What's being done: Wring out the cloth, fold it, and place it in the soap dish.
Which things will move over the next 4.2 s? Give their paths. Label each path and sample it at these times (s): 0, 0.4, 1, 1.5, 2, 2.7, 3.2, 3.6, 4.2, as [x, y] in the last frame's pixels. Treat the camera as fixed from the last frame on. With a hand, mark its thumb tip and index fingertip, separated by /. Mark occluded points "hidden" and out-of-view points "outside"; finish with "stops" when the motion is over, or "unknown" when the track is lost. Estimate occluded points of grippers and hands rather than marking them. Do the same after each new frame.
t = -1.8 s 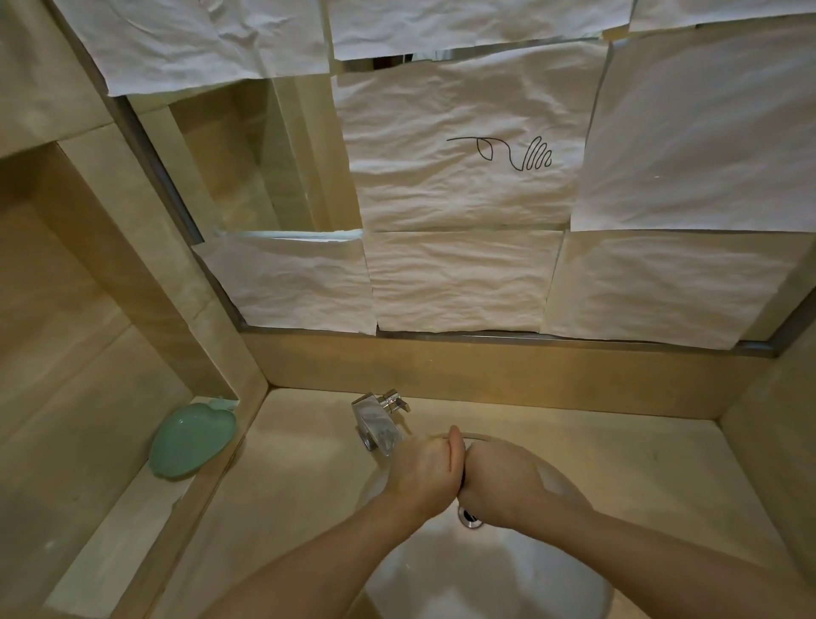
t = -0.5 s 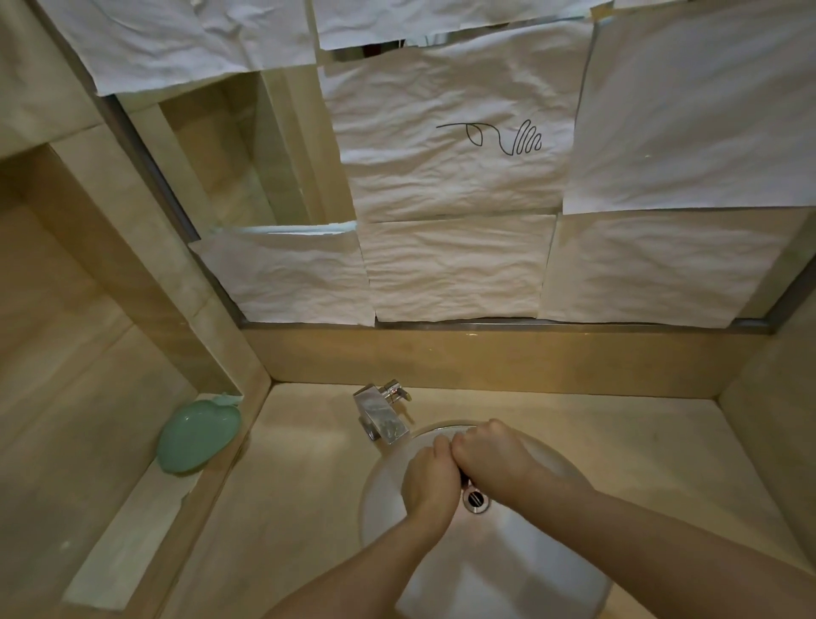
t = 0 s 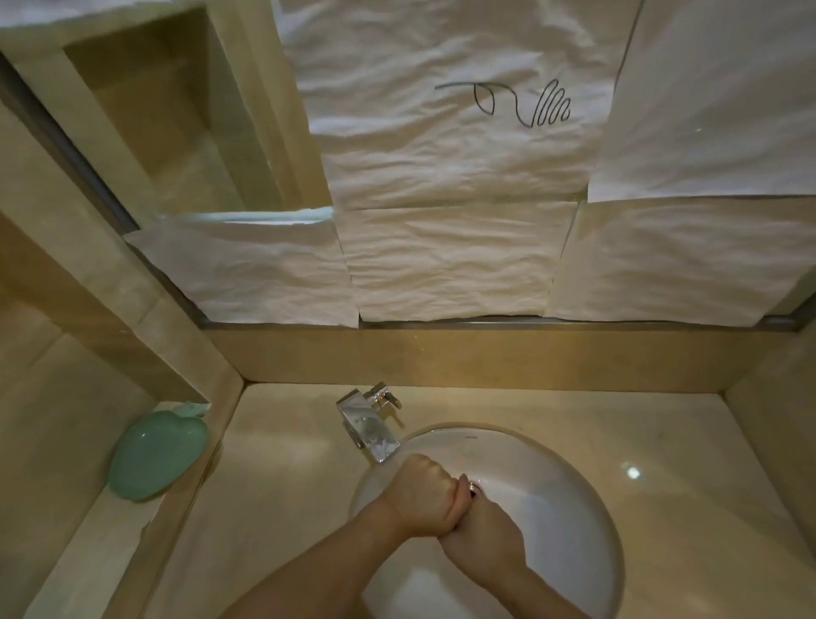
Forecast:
dark green cloth: [470, 507] [475, 505] [481, 502] [469, 493] [466, 480] [483, 555] [489, 562] [481, 575] [509, 539]
left hand: [454, 471]/[425, 498] [478, 472]/[451, 491] [481, 469]/[459, 493] [464, 491]/[463, 482] [465, 465]/[465, 464] [488, 460]/[498, 475] [468, 465]/[478, 477] [489, 436]/[489, 480] [472, 477]/[462, 453]
right hand: [446, 521]/[446, 518] [455, 536]/[459, 542] [466, 509]/[469, 512] [478, 485]/[474, 469] [492, 484]/[496, 459] [492, 489]/[489, 486] [518, 484]/[503, 497] [513, 489]/[506, 482] [565, 530]/[528, 480]

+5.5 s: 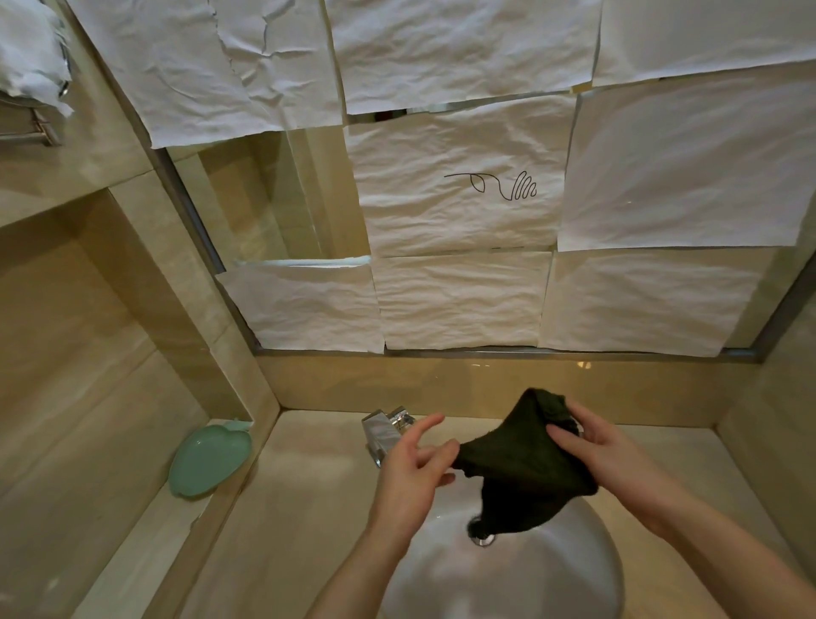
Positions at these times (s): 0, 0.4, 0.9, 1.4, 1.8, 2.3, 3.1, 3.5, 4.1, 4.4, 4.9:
dark green cloth: [528, 462] [509, 492] [513, 448] [503, 464] [526, 485] [539, 497] [522, 482] [536, 508] [504, 493] [507, 503] [491, 525]
left hand: [459, 440]/[447, 413] [473, 450]/[464, 411] [464, 415]/[463, 407] [447, 383]/[449, 398] [456, 450]/[451, 434] [500, 514]/[455, 424] [459, 476]/[473, 464] [503, 503]/[510, 479] [493, 499]/[496, 468] [494, 517]/[502, 489] [479, 537]/[470, 513]
right hand: [542, 425]/[534, 397] [563, 467]/[567, 433] [566, 426]/[560, 425] [530, 477]/[518, 454] [534, 457]/[520, 444] [574, 499]/[534, 442] [555, 468]/[557, 464] [510, 436]/[505, 437] [514, 523]/[514, 440] [528, 519]/[517, 465] [507, 538]/[501, 515]

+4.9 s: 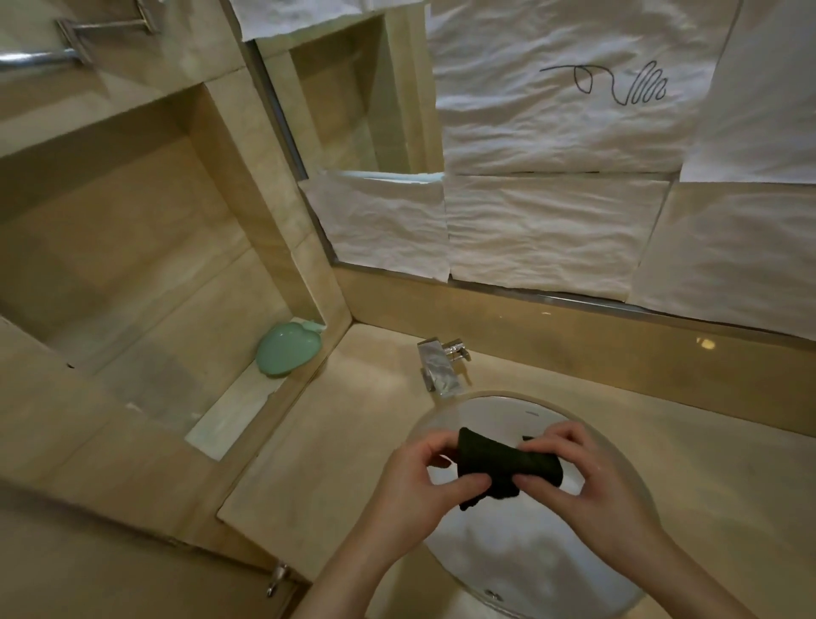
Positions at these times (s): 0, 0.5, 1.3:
dark green cloth: [502, 465] [380, 412] [277, 347]
left hand: [486, 472]/[483, 448] [363, 390]/[351, 374] [262, 337]/[260, 328]
right hand: [518, 482]/[514, 459] [388, 385]/[383, 379] [288, 344]/[295, 338]

